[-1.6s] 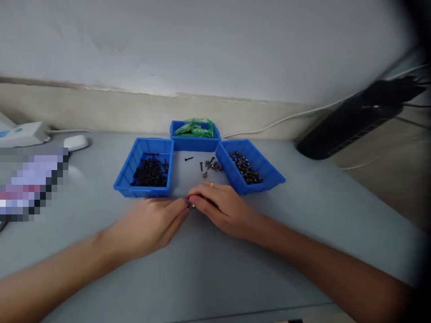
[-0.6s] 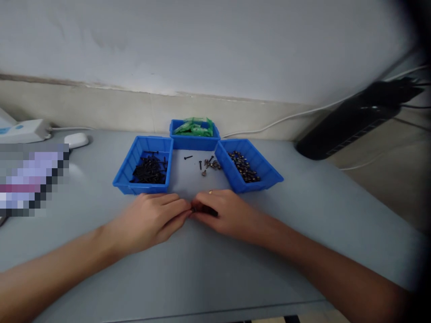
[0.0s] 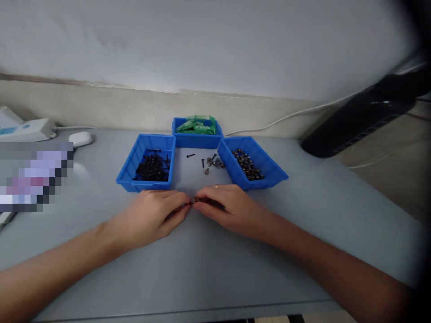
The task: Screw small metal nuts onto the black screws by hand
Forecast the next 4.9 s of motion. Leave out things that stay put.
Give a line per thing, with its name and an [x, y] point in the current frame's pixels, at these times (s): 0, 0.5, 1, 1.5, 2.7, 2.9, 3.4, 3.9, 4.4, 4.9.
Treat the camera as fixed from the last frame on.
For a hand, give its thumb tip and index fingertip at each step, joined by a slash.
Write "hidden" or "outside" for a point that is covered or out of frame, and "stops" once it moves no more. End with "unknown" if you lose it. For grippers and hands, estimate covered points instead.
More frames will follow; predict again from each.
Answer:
small metal nut: [195, 200] [198, 205] [198, 206] [196, 205] [197, 207] [196, 209] [193, 214] [188, 225] [179, 230] [185, 217]
left hand: [187, 208]/[182, 217] [189, 210]/[183, 218] [187, 213]/[184, 221] [187, 211]/[180, 221] [190, 210]/[191, 212] [189, 211]/[190, 214] [189, 218]/[191, 217] [183, 229]/[187, 230] [173, 237]/[177, 243] [190, 215]/[189, 219]
right hand: [195, 207]/[195, 209] [198, 212]/[197, 211] [199, 213]/[196, 210] [198, 211]/[200, 214] [199, 211]/[206, 211] [196, 214]/[204, 217] [198, 217]/[205, 223] [197, 229]/[196, 227] [193, 232]/[191, 227] [196, 216]/[202, 220]

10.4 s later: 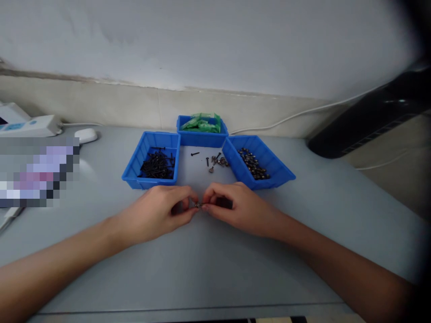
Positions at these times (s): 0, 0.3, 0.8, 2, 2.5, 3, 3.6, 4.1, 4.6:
left hand: [192, 210]/[193, 210] [193, 210]/[194, 211] [192, 211]/[194, 212] [192, 210]/[194, 211] [192, 212]/[194, 210] [191, 214]/[187, 218] [192, 209]/[193, 208] stops

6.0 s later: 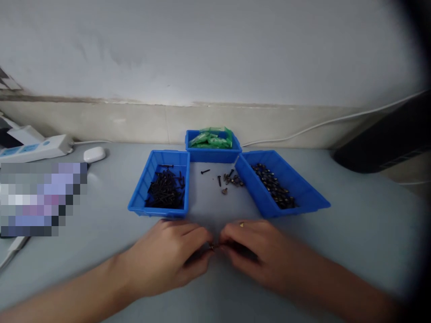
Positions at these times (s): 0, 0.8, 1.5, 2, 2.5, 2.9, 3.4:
small metal nut: [211, 246] [214, 248] [211, 254] [216, 248] [220, 241] [218, 244] [219, 248]
left hand: [207, 252]/[201, 259] [206, 251]/[209, 253] [208, 261]/[212, 255] [212, 253]/[216, 254] [208, 245]/[207, 251] [210, 249]/[207, 255] [209, 249]/[204, 262]
right hand: [226, 248]/[228, 255] [226, 253]/[228, 260] [223, 249]/[226, 254] [218, 248]/[225, 256] [223, 247]/[223, 249] [223, 250]/[227, 255] [221, 256]/[217, 252]

